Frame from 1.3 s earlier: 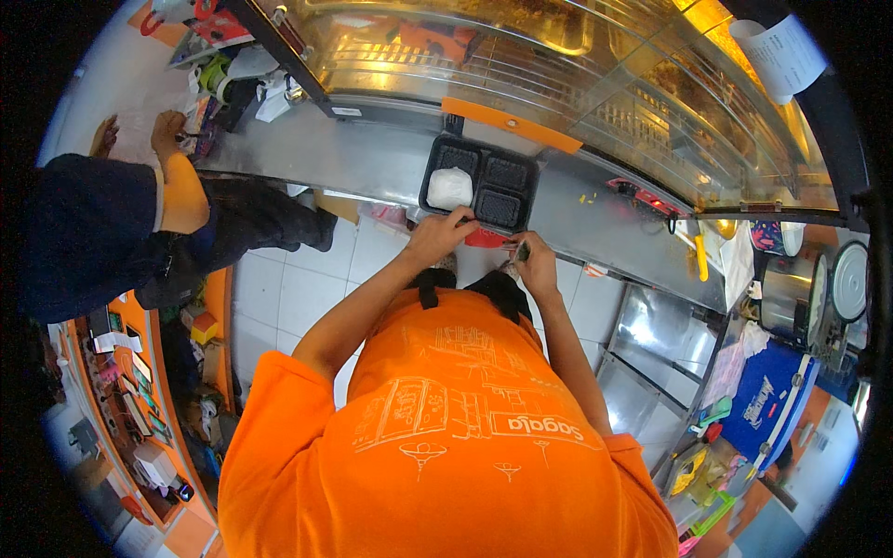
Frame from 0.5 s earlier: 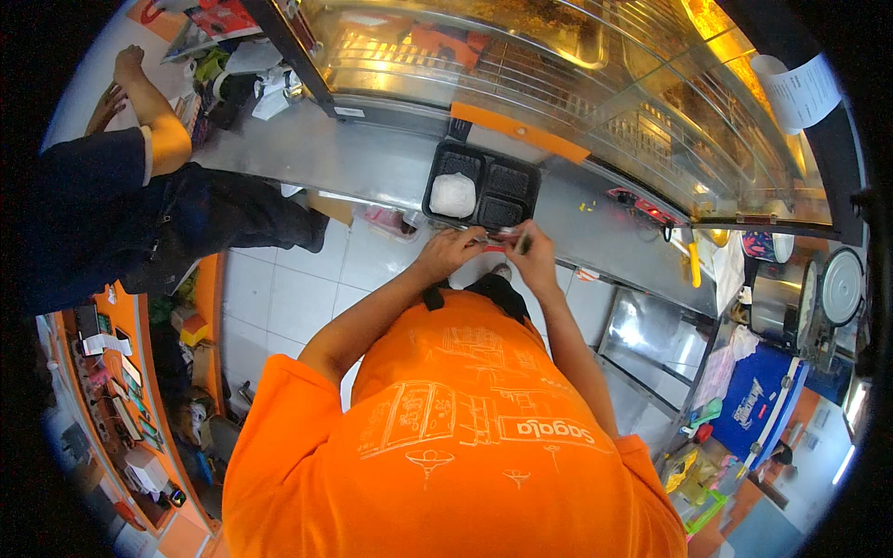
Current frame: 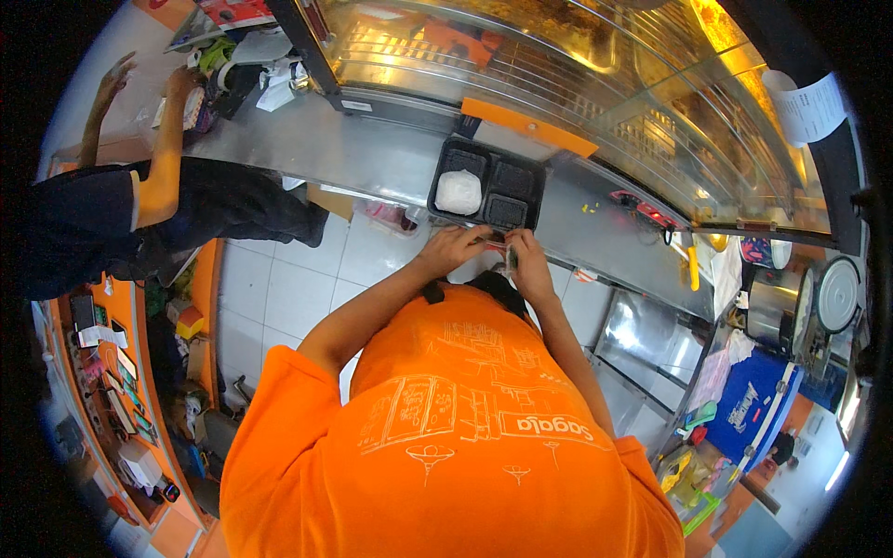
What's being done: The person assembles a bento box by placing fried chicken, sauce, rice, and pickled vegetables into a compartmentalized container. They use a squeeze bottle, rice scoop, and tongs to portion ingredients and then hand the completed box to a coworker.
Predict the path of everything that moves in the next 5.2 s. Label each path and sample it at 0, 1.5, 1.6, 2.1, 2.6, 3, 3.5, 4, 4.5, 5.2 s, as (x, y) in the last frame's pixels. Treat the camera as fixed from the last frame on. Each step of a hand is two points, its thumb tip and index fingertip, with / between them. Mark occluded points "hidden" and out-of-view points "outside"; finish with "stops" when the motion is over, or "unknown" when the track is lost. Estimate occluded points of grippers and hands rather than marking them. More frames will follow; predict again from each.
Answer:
small green sauce sachet: (508, 254) (454, 222) (446, 227) (448, 229) (474, 222) (475, 229) (477, 232) (473, 228) (476, 230) hidden
left hand: (476, 250)/(484, 243) (445, 235)/(453, 226) (444, 236)/(452, 227) (440, 241)/(443, 229) (478, 216)/(475, 214) (460, 239)/(466, 230) (459, 237)/(462, 233) (454, 235)/(456, 229) (461, 238)/(471, 228) (477, 237)/(481, 221)
right hand: (506, 258)/(505, 242) (472, 230)/(469, 220) (467, 233)/(464, 223) (462, 230)/(463, 212) (469, 252)/(472, 235) (500, 241)/(501, 235) (496, 245)/(497, 240) (491, 244)/(489, 236) (486, 246)/(486, 234) (572, 286)/(581, 266)

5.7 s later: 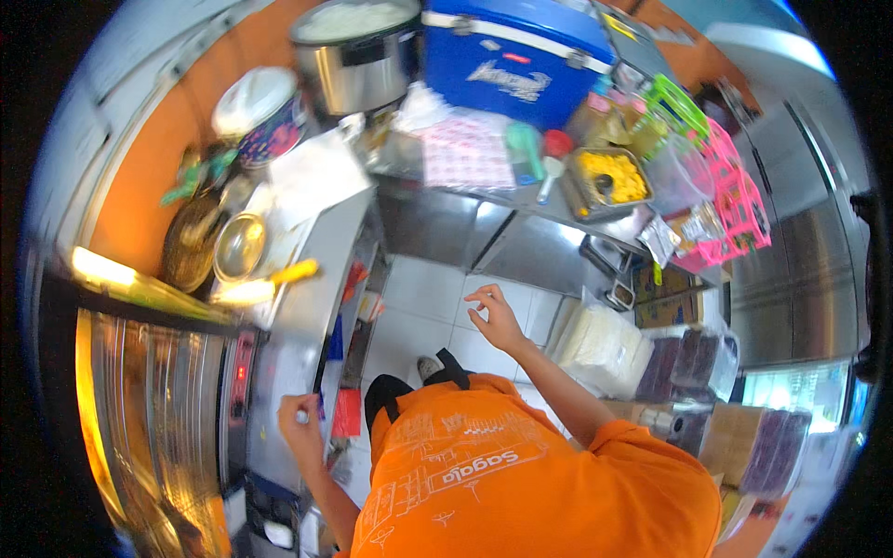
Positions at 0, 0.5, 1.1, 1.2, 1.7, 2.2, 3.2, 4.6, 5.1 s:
dark serving spoon: (603, 187) (609, 178) (624, 155) (621, 154) (613, 167) (612, 164) (527, 161) (269, 516) (258, 517)
left hand: (318, 400)/(313, 401) (474, 235)/(461, 233) (575, 194)/(568, 197) (574, 195)/(569, 199) (569, 193)/(567, 197) (573, 197)/(571, 201) (458, 255)/(457, 258) (301, 469)/(299, 485) (301, 468)/(294, 483)
right hand: (471, 313)/(468, 301) (601, 209)/(608, 215) (608, 200)/(610, 202) (601, 200)/(604, 201) (589, 214)/(593, 215) (588, 208)/(591, 207) (529, 182)/(537, 184) (281, 473)/(277, 473) (275, 479)/(268, 477)

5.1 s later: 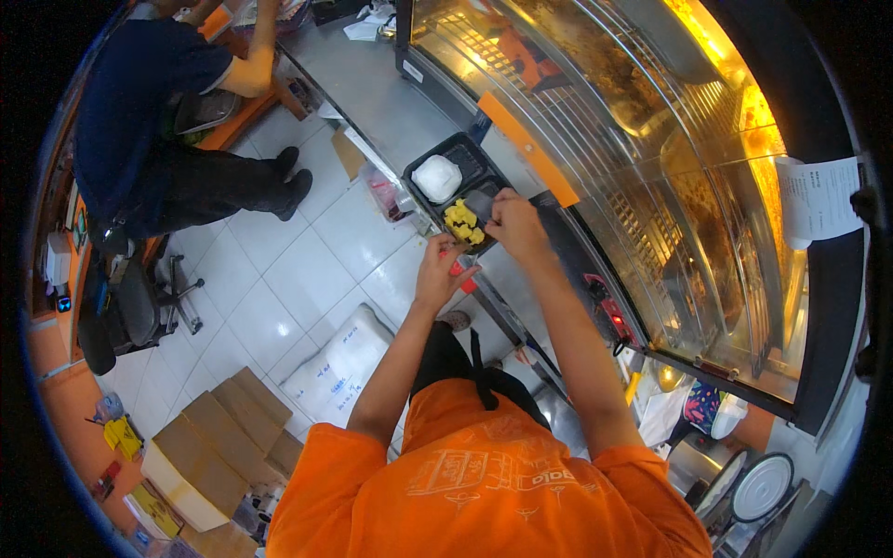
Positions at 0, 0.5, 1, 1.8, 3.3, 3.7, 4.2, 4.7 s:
dark serving spoon: (480, 205) (485, 215) (583, 476) outside hidden hidden hidden hidden
small steel bowl: (667, 377) (667, 377) (667, 377) (656, 320) (736, 308) stops
yellow-handled knife: (632, 382) (632, 382) (632, 382) (632, 382) (677, 392) (719, 447) stops
clear plastic glove: hidden hidden hidden (658, 341) (683, 364) (645, 406) (662, 407) (675, 419)
left hand: (477, 271)/(465, 247) (472, 264)/(460, 242) (504, 287)/(502, 281) (646, 301)/(627, 283) (677, 378)/(682, 378) (640, 441)/(654, 440) (676, 420)/(675, 413) (702, 453)/(718, 428)
right hand: (485, 230)/(492, 224) (493, 243)/(499, 240) (573, 485)/(568, 482) outside (626, 381)/(638, 377) (658, 423)/(660, 422) (651, 450)/(651, 454) (640, 463)/(643, 465)

